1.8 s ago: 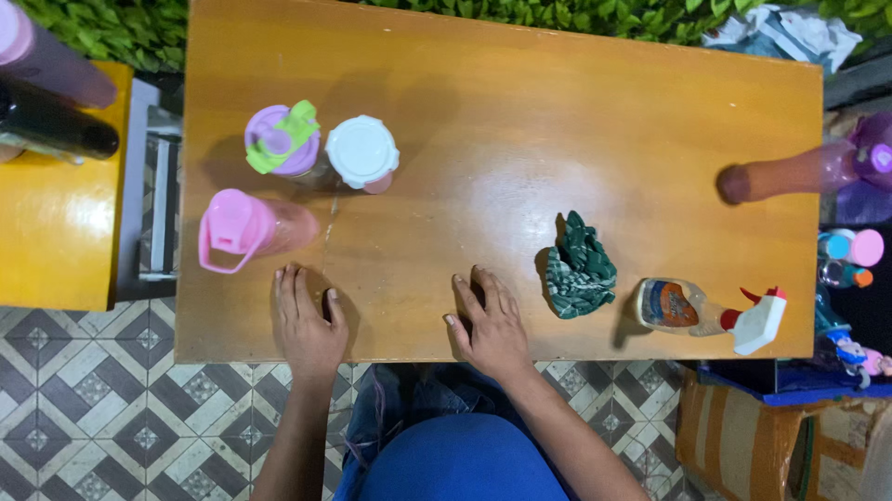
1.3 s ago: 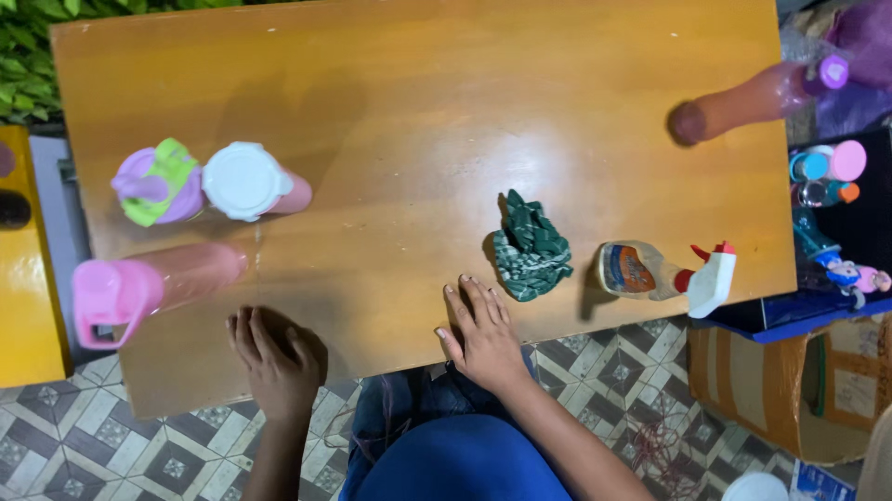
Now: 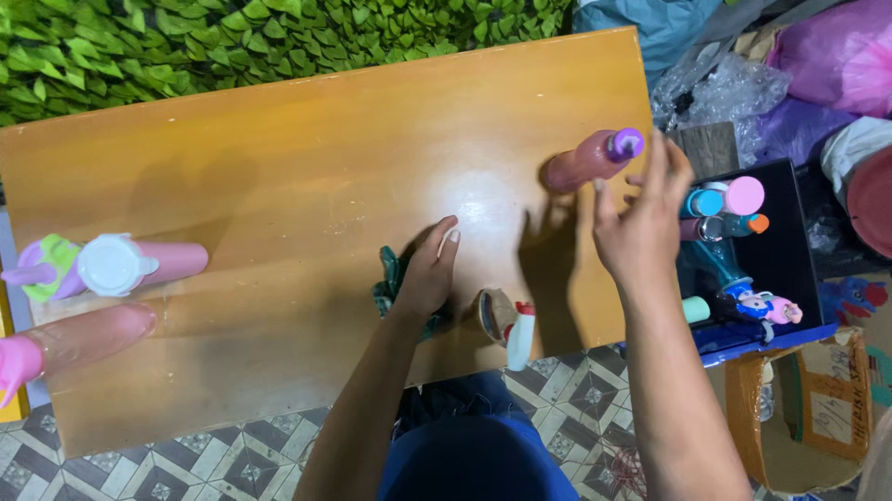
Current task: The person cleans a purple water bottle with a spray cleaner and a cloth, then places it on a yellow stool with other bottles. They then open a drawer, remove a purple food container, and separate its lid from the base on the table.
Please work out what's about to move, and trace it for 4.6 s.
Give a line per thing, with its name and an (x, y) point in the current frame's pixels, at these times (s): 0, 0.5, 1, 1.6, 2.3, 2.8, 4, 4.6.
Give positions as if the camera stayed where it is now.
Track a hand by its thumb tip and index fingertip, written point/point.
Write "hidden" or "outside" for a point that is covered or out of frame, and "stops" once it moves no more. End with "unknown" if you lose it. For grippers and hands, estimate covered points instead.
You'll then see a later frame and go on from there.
translucent purple water bottle: (583, 161) (563, 179) (429, 275) (361, 345) (317, 358) (306, 364) (314, 388) (286, 354)
small purple bottle cap: (627, 143) (620, 168) (500, 251) (413, 323) (366, 332) (378, 334) (363, 332) (347, 300)
left hand: (455, 236)/(456, 220) (480, 220)/(470, 204) (379, 291)/(379, 263) (312, 370)/(320, 335) (262, 367)/(279, 357) (241, 420)/(232, 379) (257, 428)/(274, 378) (270, 388)/(286, 365)
right hand: (601, 187)/(657, 132) (605, 179)/(628, 159) (495, 258)/(502, 243) (406, 339)/(419, 316) (349, 322)/(359, 330) (368, 320)/(365, 335) (347, 328)/(349, 337) (328, 303)/(352, 285)

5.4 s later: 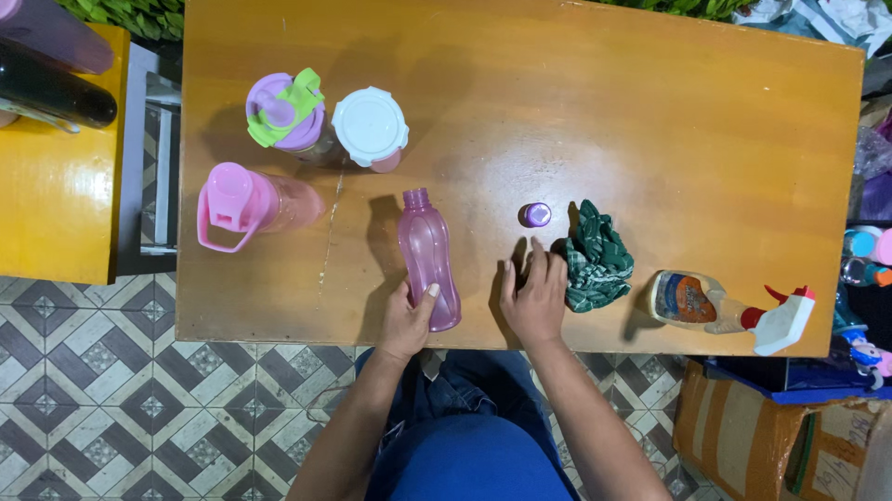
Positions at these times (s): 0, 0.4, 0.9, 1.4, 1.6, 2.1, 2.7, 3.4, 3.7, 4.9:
translucent purple water bottle: (429, 260) (430, 257) (472, 273) (465, 254) (448, 249) (450, 256) (452, 261) (453, 256) (457, 256) (461, 257)
spray cleaner bottle with white and red trigger: (718, 308) (718, 308) (718, 308) (718, 292) (730, 292) (571, 350) (504, 340) (613, 348) (735, 296) (702, 297)
left hand: (435, 287)/(434, 273) (433, 283)/(437, 276) (481, 301)/(480, 292) (464, 274)/(464, 261) (422, 263)/(456, 255) (426, 269)/(458, 268) (427, 273)/(454, 281) (430, 267)/(464, 267) (433, 265)/(466, 267) (434, 263)/(470, 272)
right hand: (508, 263)/(535, 235) (508, 305)/(524, 273) (591, 338)/(606, 317) (692, 301)/(756, 279) (729, 280)/(756, 258) (553, 336)/(545, 305) (494, 347)/(490, 326) (601, 351)/(603, 310) (740, 292)/(773, 265) (577, 313)/(614, 276)

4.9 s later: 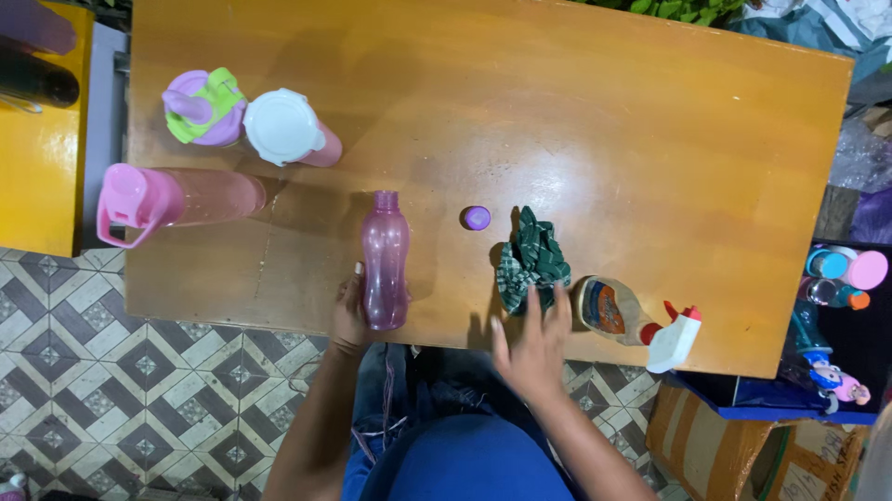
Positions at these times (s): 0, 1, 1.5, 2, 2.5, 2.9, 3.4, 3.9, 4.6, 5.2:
translucent purple water bottle: (385, 260) (402, 239) (400, 265) (383, 275) (390, 271) (404, 274) (391, 280) (420, 318) (397, 288) (399, 302)
green patterned cloth: (532, 262) (360, 269) (405, 292) (401, 233) (397, 317) (413, 297) (405, 346) (453, 293) (420, 346) (442, 331)
left hand: (354, 265)/(394, 276) (388, 294)/(391, 290) (374, 280)/(394, 300) (359, 283)/(389, 292) (362, 294)/(389, 287) (374, 318)/(398, 293) (346, 308)/(389, 289) (393, 315)/(441, 327) (386, 318)/(383, 290) (377, 308)/(413, 303)
right hand: (499, 325)/(534, 290) (358, 289)/(374, 251) (396, 303)/(402, 279) (399, 245)/(397, 239) (394, 338)/(404, 305) (410, 308)/(425, 267) (398, 347)/(412, 312) (447, 271)/(430, 269) (405, 347)/(408, 319) (432, 325)/(426, 329)

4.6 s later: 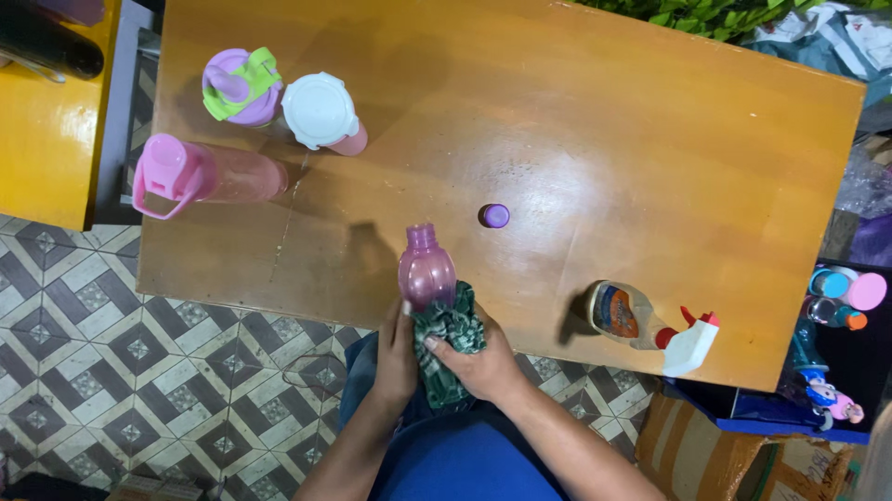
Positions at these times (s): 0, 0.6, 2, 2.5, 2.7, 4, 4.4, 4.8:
translucent purple water bottle: (428, 281) (426, 295) (422, 289) (456, 292) (477, 285) (463, 308) (445, 282) (447, 307)
green patterned cloth: (449, 340) (466, 328) (461, 307) hidden hidden (431, 314) (415, 297) (398, 279)
left hand: (415, 310)/(412, 282) (406, 299)/(439, 298) (457, 326)/(407, 265) (466, 329)/(418, 273) (481, 333)/(455, 268) (472, 342)/(452, 307) (453, 315)/(435, 287) (406, 293)/(424, 282)
right hand: (433, 340)/(437, 313) (456, 322)/(448, 326) (447, 325)/(448, 283) (463, 323)/(480, 275) (454, 304)/(472, 272) (472, 281)/(469, 257) (451, 341)/(474, 291) (446, 366)/(478, 299)

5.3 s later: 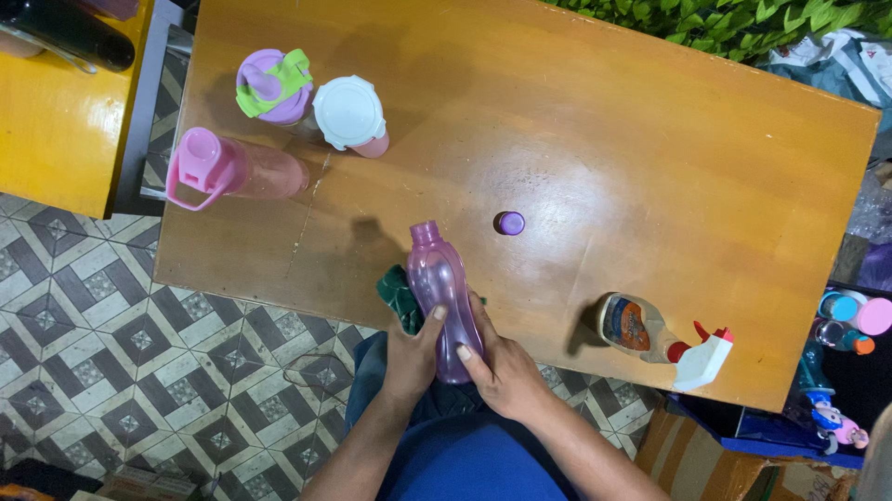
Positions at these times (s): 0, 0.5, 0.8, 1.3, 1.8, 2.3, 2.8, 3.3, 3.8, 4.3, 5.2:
translucent purple water bottle: (443, 299) (441, 268) (473, 270) (516, 314) (452, 308) (434, 298) (417, 288) (427, 304) (471, 301) (493, 284) (459, 309)
green patterned cloth: (400, 298) (411, 308) (439, 314) (442, 300) (417, 268) (394, 259) (386, 274) (401, 261) (413, 284) (424, 314) (413, 273)
left hand: (442, 307)/(434, 289) (455, 319)/(451, 305) (480, 343)/(455, 311) (453, 303)/(464, 294) (406, 272)/(437, 270) (398, 268)/(415, 269) (381, 260)/(418, 271) (413, 267)/(411, 299) (398, 293)/(424, 275) (431, 308)/(430, 285) (420, 281)/(432, 284)
right hand: (458, 347)/(476, 294) (474, 320)/(485, 285) (490, 318)/(481, 305) (473, 318)/(494, 291) (417, 312)/(438, 282) (401, 292)/(432, 271) (382, 302)/(394, 272) (397, 299)/(435, 272) (430, 302)/(454, 282) (466, 290)/(476, 278) (464, 319)/(451, 280)

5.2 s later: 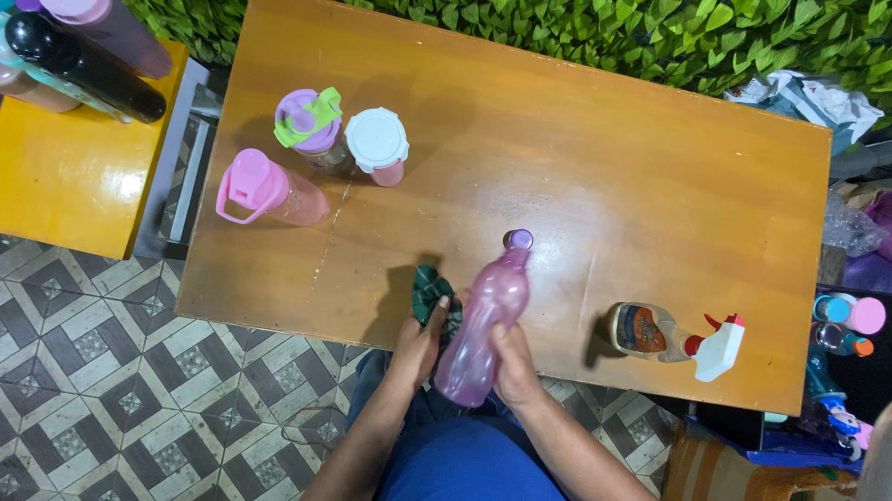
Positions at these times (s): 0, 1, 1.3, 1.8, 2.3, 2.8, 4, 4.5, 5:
translucent purple water bottle: (486, 323) (430, 293) (477, 266) (467, 314) (462, 321) (453, 310) (454, 327) (472, 291) (482, 304)
green patterned cloth: (433, 296) (499, 296) (460, 288) (505, 252) (492, 280) (495, 270) (482, 274) (518, 270) (501, 272)
left hand: (442, 303)/(451, 308) (442, 307)/(433, 292) (455, 331)/(451, 307) (477, 341)/(460, 305) (453, 320)/(472, 310) (444, 318)/(446, 303) (443, 318)/(468, 334) (446, 310)/(440, 301) (435, 305)/(464, 324)
right hand: (495, 330)/(474, 298) (512, 300)/(519, 283) (449, 309)/(502, 261) (499, 269)/(498, 263) (501, 273)/(475, 269) (486, 269)/(477, 266) (501, 270)/(462, 268) (527, 255)/(518, 242) (538, 264)/(493, 260)

